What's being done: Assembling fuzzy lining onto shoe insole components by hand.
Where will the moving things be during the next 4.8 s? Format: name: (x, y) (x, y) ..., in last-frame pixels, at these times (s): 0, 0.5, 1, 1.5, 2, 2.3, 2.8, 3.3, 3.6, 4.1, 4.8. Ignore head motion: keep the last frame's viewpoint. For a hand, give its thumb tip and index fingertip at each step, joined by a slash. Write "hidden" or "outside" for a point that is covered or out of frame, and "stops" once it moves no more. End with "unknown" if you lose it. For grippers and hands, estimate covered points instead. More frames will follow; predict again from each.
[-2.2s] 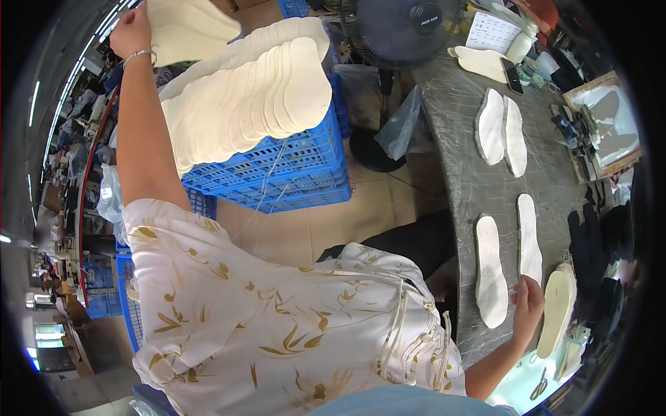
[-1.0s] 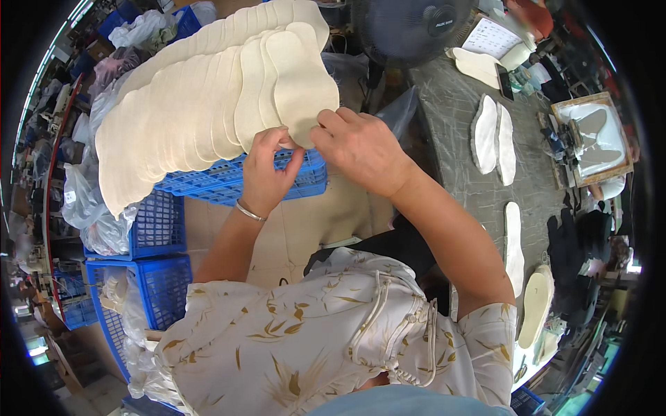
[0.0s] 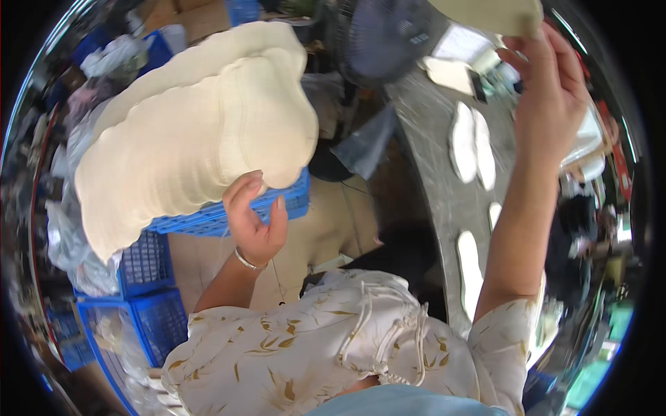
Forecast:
cream foam insole: (484, 12) (533, 274) (508, 307) (470, 294) (470, 286) (470, 283) (469, 282) (467, 281) (465, 283) stops
left hand: (280, 196)/(259, 174) (444, 216)/(451, 207) (462, 250)/(468, 247) (452, 244)/(452, 224) (450, 239)/(452, 219) (448, 238)/(452, 219) (449, 239)/(452, 221) (441, 238)/(445, 223) (440, 238)/(445, 224) (434, 232)/(440, 221) (434, 227)/(440, 221)
right hand: (536, 37)/(526, 22) (569, 316)/(570, 306) (538, 352)/(543, 339) (484, 345)/(480, 347) (491, 342)/(486, 345) (494, 339)/(489, 342) (494, 338)/(490, 342) (489, 343)/(487, 345) (487, 344)/(484, 347) (479, 340)/(477, 339) (474, 335)/(473, 332)

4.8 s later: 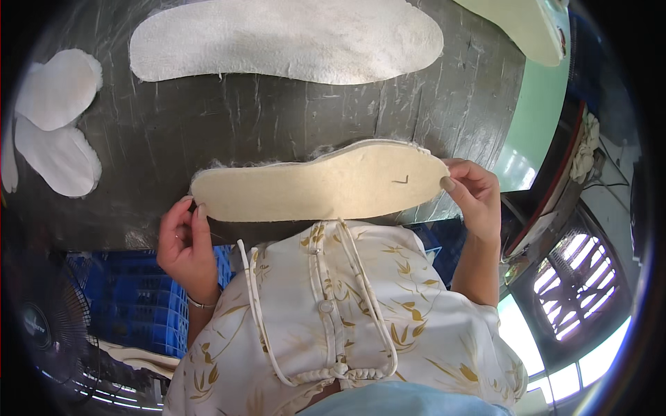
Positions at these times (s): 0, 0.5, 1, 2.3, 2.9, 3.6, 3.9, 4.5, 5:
cream foam insole: (323, 187) (326, 186) (338, 182) (390, 151) (466, 293) (471, 343) (476, 340) (436, 375) (496, 364)
white fuzzy insole lining: (323, 162) (323, 162) (336, 173) (367, 160) (395, 277) (416, 287) (419, 282) (372, 318) (401, 319)
left hand: (198, 212)/(187, 197) (194, 211)/(183, 198) (263, 227)/(233, 187) (364, 164)/(366, 143) (390, 327)/(383, 284) (417, 356)/(427, 322) (425, 363)/(432, 319) (389, 392)/(400, 328) (469, 393)/(537, 302)
right hand: (445, 183)/(442, 176) (436, 177)/(433, 171) (429, 172)/(423, 166) (426, 147)/(429, 125) (490, 275)/(513, 286) (510, 310)/(551, 343) (521, 308)/(542, 352) (468, 340)/(471, 377) (485, 336)/(496, 375)

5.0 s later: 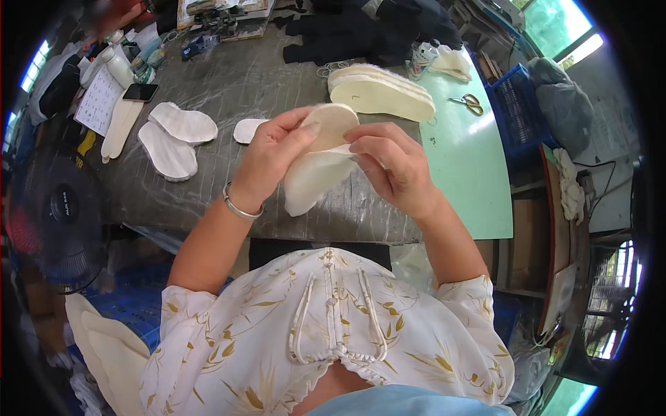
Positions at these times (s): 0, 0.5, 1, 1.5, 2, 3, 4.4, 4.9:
cream foam insole: (328, 129) (319, 124) (343, 112) (348, 127) (352, 131) (337, 163) (338, 143) (340, 124)
white fuzzy insole lining: (316, 177) (320, 176) (337, 158) (344, 167) (348, 171) (331, 180) (329, 154) (344, 143)
left hand: (308, 122)/(325, 114) (303, 100)/(310, 99) (327, 122)/(335, 112) (330, 138)/(345, 125) (330, 146)/(345, 131) (319, 146)/(331, 136) (293, 86)/(305, 86) (340, 157)/(320, 103)
right hand: (355, 160)/(355, 148) (364, 189)/(358, 180) (363, 141)/(363, 129) (370, 141)/(372, 130) (368, 143)/(372, 136) (364, 139)/(380, 124) (363, 137)/(352, 134) (387, 135)/(380, 127)

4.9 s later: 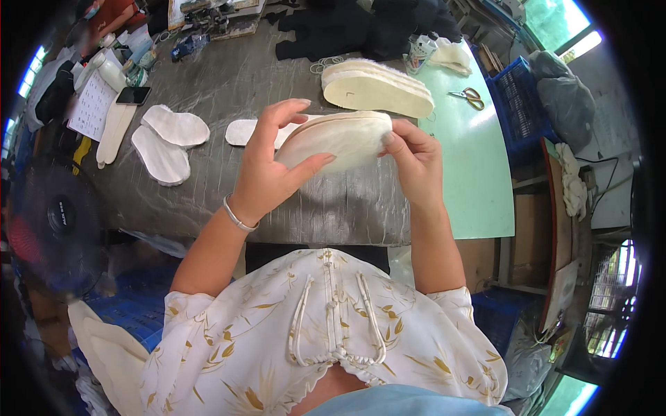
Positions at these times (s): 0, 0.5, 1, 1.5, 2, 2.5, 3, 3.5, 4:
cream foam insole: (331, 125) (328, 132) (324, 142) (319, 173) (319, 177) (323, 182) (328, 182) (324, 181) (309, 183)
white fuzzy insole lining: (335, 146) (332, 153) (329, 163) (319, 187) (320, 192) (324, 197) (326, 194) (326, 193) (311, 191)
left hand: (331, 160)/(308, 104) (316, 158)/(298, 135) (307, 158)/(302, 152) (312, 179)/(313, 175) (313, 186)/(311, 182) (322, 185)/(325, 173) (317, 184)/(316, 176) (324, 199)/(317, 173) (299, 187)/(305, 181)
right hand: (381, 135)/(374, 127) (388, 146)/(378, 135) (380, 159)/(372, 149) (342, 186)/(342, 171) (351, 176)/(355, 173) (352, 180)/(355, 159) (353, 193)/(353, 173) (364, 179)/(357, 175) (375, 177)/(373, 156)

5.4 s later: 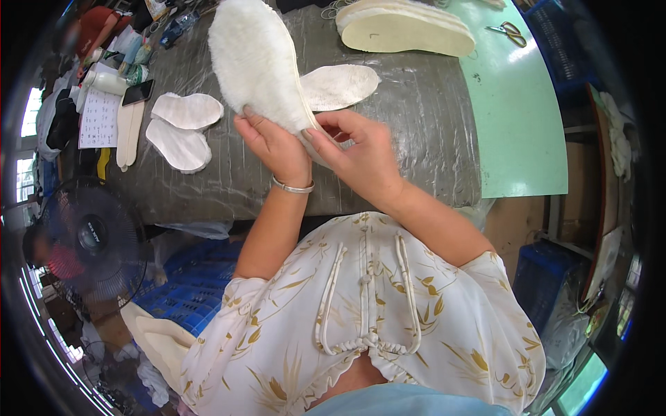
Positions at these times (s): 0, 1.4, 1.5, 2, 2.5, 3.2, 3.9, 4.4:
cream foam insole: (283, 88) (312, 88) (317, 86) (337, 97) (333, 108) (335, 115) (334, 114) (315, 146)
white fuzzy insole lining: (268, 88) (301, 94) (309, 95) (341, 123) (340, 131) (340, 136) (340, 139) (324, 157)
left hand: (244, 111)/(260, 100) (282, 106)/(286, 80) (278, 112)/(284, 82) (329, 122)/(334, 96) (318, 128)/(323, 111) (321, 129)/(326, 112) (331, 116)/(331, 109) (349, 88)/(343, 104)
right hand: (313, 133)/(318, 123) (325, 88)/(325, 78) (339, 88)/(337, 86) (378, 96)/(363, 80) (371, 103)/(368, 84) (371, 108)/(376, 104) (366, 101)/(358, 89) (360, 106)/(361, 100)

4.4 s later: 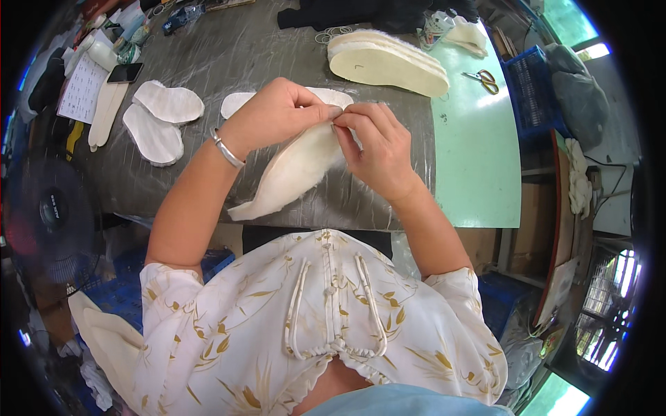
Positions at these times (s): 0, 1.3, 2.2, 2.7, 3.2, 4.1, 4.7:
cream foam insole: (291, 158) (313, 168) (327, 185) (339, 179) (335, 186) (320, 145) (294, 113)
white fuzzy insole lining: (298, 170) (317, 188) (331, 195) (337, 190) (336, 197) (315, 148) (287, 123)
left hand: (333, 111)/(323, 124) (320, 166)/(331, 143) (327, 182)/(335, 161) (328, 161)/(335, 153) (337, 169)/(339, 162) (300, 72)/(311, 80) (212, 68)/(229, 59)
right hand: (339, 128)/(342, 124) (352, 156)/(350, 148) (356, 161)/(360, 159) (371, 160)/(377, 133) (353, 161)/(353, 156) (343, 111)/(324, 115) (344, 174)/(340, 149)

